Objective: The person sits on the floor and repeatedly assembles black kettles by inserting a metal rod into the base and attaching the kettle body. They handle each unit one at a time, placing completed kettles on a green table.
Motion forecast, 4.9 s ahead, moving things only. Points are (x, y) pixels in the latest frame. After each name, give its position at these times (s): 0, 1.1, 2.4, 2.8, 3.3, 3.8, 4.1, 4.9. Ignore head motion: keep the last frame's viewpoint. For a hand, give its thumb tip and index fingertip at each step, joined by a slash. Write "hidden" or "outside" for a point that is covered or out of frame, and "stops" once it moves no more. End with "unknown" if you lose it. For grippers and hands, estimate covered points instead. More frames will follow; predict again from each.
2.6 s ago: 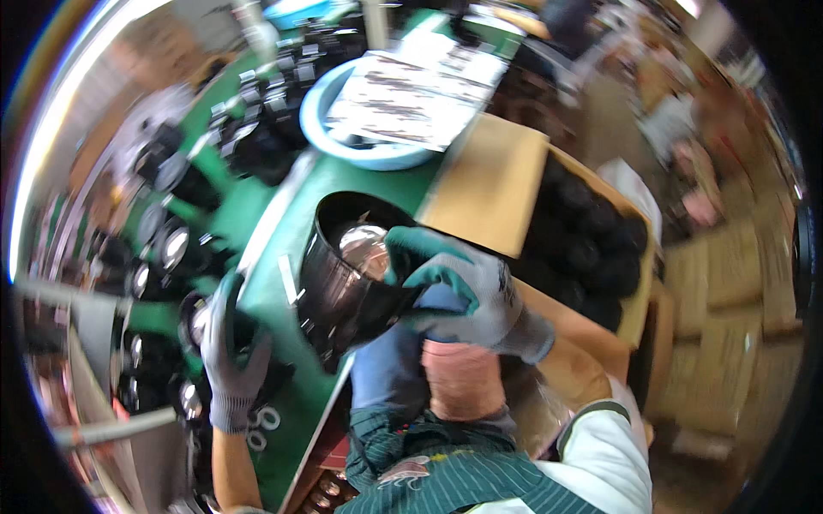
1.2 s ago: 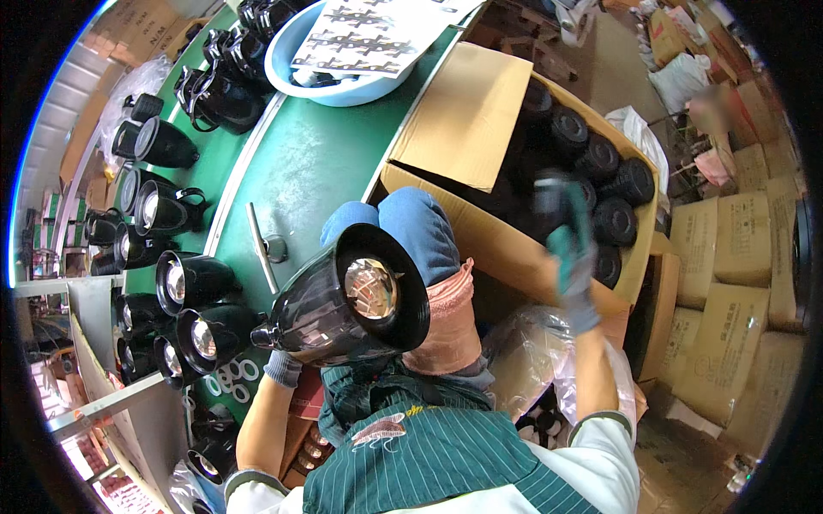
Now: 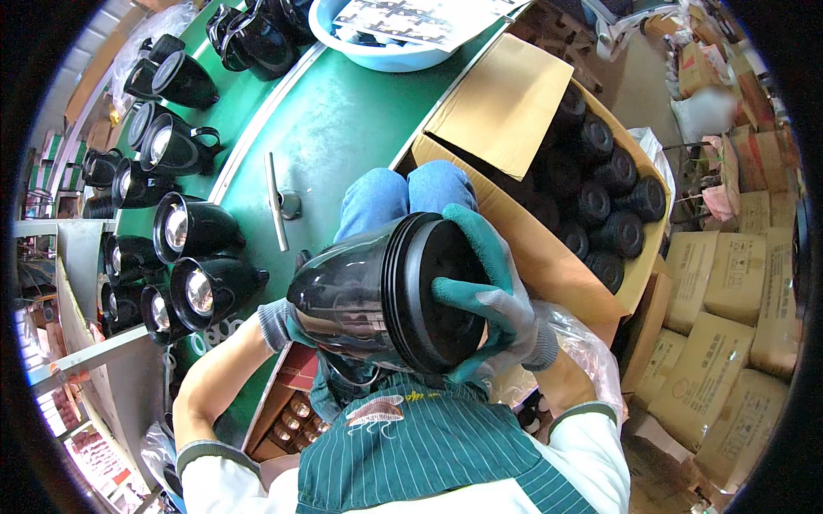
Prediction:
black kettle body: (366, 293) (356, 288) (320, 251) (310, 260) (301, 267) (345, 284) (438, 297) (394, 325)
metal T-handle wrench: (280, 203) (280, 203) (280, 203) (280, 203) (280, 203) (280, 203) (280, 203) (404, 284)
round black base cap: (440, 293) (466, 281) (427, 246) (411, 249) (406, 260) (451, 263) (461, 252) (411, 310)
left hand: (363, 327)/(385, 289) (273, 261)/(270, 233) (250, 226)/(245, 191) (220, 258)/(212, 222) (233, 247)/(231, 222) (269, 273)/(261, 240) (335, 316)/(343, 285) (384, 318)/(391, 253)
right hand: (454, 383)/(437, 290) (456, 286)/(457, 187) (436, 272)/(415, 205) (427, 312)/(436, 214) (414, 308)/(418, 212) (432, 266)/(427, 225) (445, 281)/(445, 206) (480, 233)/(442, 212)

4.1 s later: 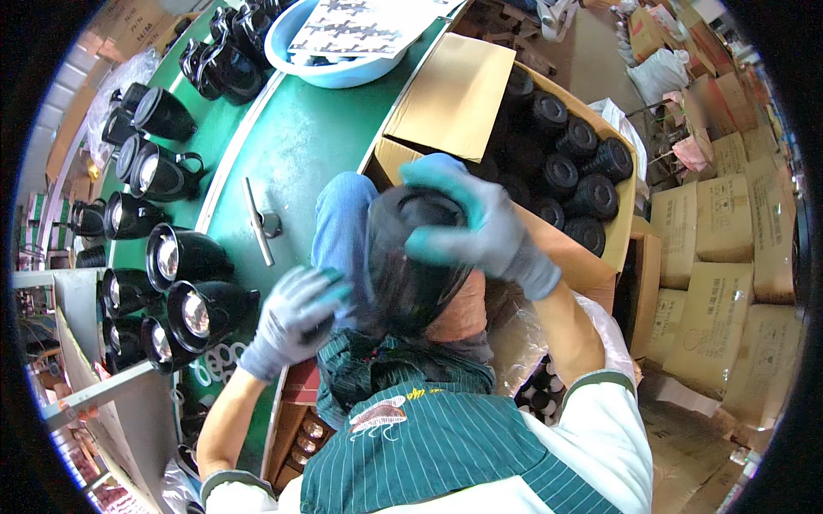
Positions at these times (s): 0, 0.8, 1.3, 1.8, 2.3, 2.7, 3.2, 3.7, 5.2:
black kettle body: (411, 263) (379, 307) (379, 307) (379, 307) (374, 309) (368, 164) (211, 101) (205, 109) (205, 109)
black kettle with base cap: (163, 114) (163, 114) (163, 114) (163, 114) (163, 114) (163, 114) (163, 114) (168, 97) (388, 282)
metal T-handle wrench: (262, 222) (380, 260) (375, 284) (365, 278) (258, 214) (265, 213) (265, 213) (265, 213) (412, 202)
round black base cap: (427, 221) (393, 289) (378, 300) (374, 295) (381, 291) (402, 95) hidden hidden hidden
left hand: (325, 313)/(326, 279) (368, 301)/(366, 238) (349, 253)/(361, 220) (424, 200)/(430, 208) (274, 218)/(250, 213) (316, 255)/(258, 206) (208, 133)/(190, 106) (175, 92)/(155, 79) (361, 285)/(334, 201)
right hand: (415, 248)/(406, 183) (446, 206)/(409, 198) (486, 237)/(437, 295) (363, 423)/(349, 394) (407, 347)/(388, 292) (434, 106)/(392, 111) (273, 87)/(265, 112) (283, 170)/(280, 147) (433, 230)/(424, 188)

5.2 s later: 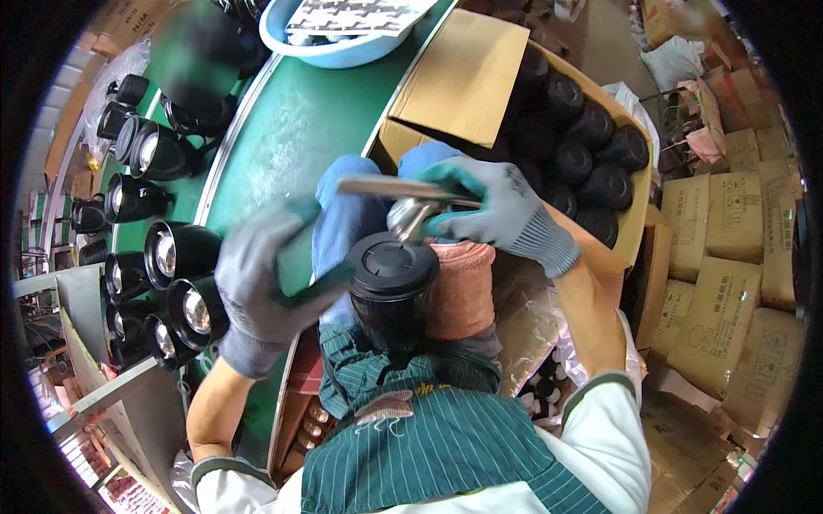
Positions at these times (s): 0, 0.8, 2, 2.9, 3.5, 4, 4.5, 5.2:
black kettle with base cap: (392, 289) (392, 289) (392, 289) (374, 311) (336, 185) (104, 73) (169, 78) (169, 78)
black kettle with base cap: (129, 139) (129, 139) (129, 139) (129, 139) (129, 139) (129, 139) (147, 136) (111, 98)
metal T-handle wrench: (411, 199) (382, 275) (404, 293) (291, 155) (260, 201) stops
left hand: (359, 288)/(327, 202) (374, 328)/(356, 269) (411, 231)/(402, 231) (267, 182)/(281, 188) (297, 286)/(231, 244) (123, 93)/(100, 89) (162, 104)/(135, 91) unknown
right hand: (435, 228)/(425, 181) (402, 190)/(376, 179) (443, 416)/(451, 390) (391, 355)/(405, 275) (443, 151)/(421, 132) (253, 126)/(244, 135) (307, 140)/(292, 153) (150, 243)/(128, 97)

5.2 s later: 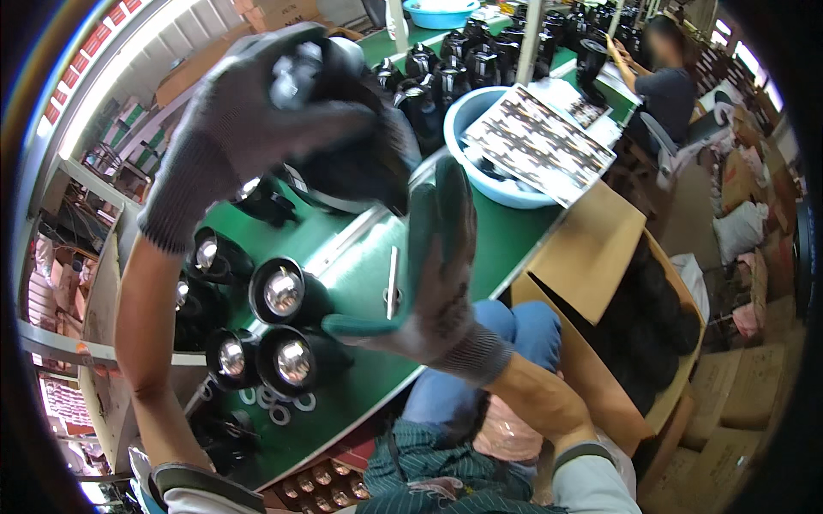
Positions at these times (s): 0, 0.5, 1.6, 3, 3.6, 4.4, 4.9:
black kettle with base cap: (341, 128) (532, 408) (480, 428) (480, 428) (479, 425) (304, 186) (293, 120)
metal T-handle wrench: (392, 289) (392, 289) (480, 394) (499, 414) (416, 278) (407, 293) (407, 293)
left hand: (346, 121)/(320, 40) (484, 445)/(527, 360) (464, 432)/(467, 385) (566, 375)/(572, 371) (412, 291)/(406, 283) (303, 254)/(269, 228) (290, 124)/(277, 104)
right hand: (339, 318)/(427, 187) (487, 450)/(596, 392) (542, 379)/(518, 357) (429, 484)/(446, 474) (473, 470)/(489, 415) (417, 202)/(401, 189) (310, 194)/(305, 177)

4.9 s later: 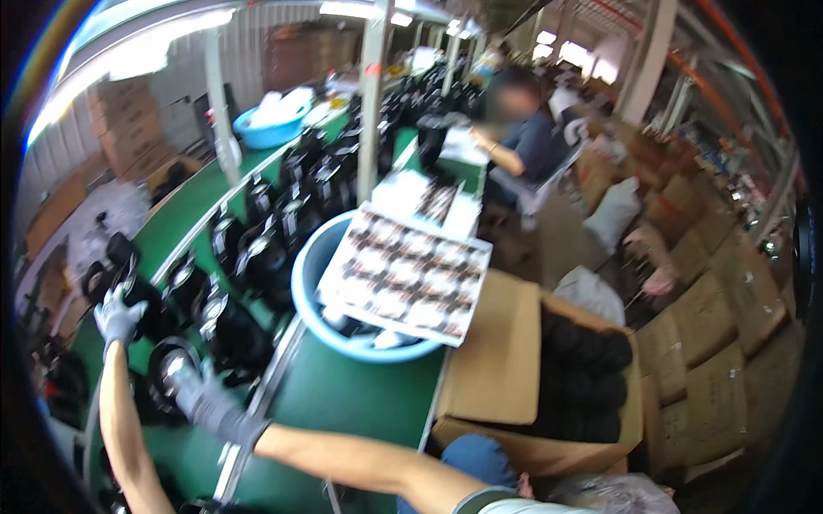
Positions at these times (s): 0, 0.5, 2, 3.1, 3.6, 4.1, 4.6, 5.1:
black kettle with base cap: (144, 308) (178, 315) stops
black kettle body: (177, 373) (222, 398) outside outside outside outside outside outside
round black base cap: hidden hidden (607, 389) outside outside outside outside outside
left hand: (143, 311)/(125, 285) (100, 344)/(91, 311) outside outside outside outside outside outside
right hand: (188, 404)/(175, 382) (249, 443)/(242, 422) (598, 391)/(624, 373) outside outside/(495, 508) outside/(520, 500) outside outside

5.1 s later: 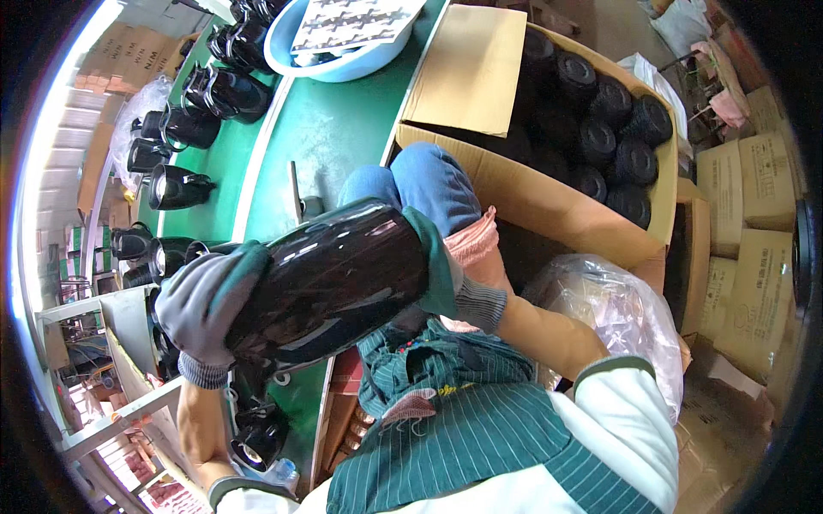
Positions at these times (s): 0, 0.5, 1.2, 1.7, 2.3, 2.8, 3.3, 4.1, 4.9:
black kettle body: (321, 289) (315, 291) (424, 286) (432, 305) (432, 305) (432, 305) (432, 305) (292, 197) (205, 136)
metal T-handle wrench: (300, 202) (300, 202) (300, 202) (327, 208) (410, 261) (386, 288) (367, 243) (239, 222) (239, 222)
round black base cap: (419, 251) (386, 269) (407, 269) (396, 287) (423, 290) (389, 300) (382, 309) (292, 122) hidden
left hand: (249, 290)/(244, 256) (249, 304)/(254, 279) (330, 286)/(323, 261) (337, 248)/(322, 211) (405, 283)/(373, 240) (434, 196)/(454, 165) (291, 189)/(331, 187) (289, 274)/(252, 248) (169, 201)/(158, 194)
right hand: (402, 281)/(400, 212) (430, 350)/(385, 216) (438, 251)/(416, 216) (453, 239)/(409, 222) (431, 200)/(399, 199) (414, 415)/(421, 389) (409, 386)/(403, 294) (321, 100)/(294, 119) (343, 142)/(336, 150)

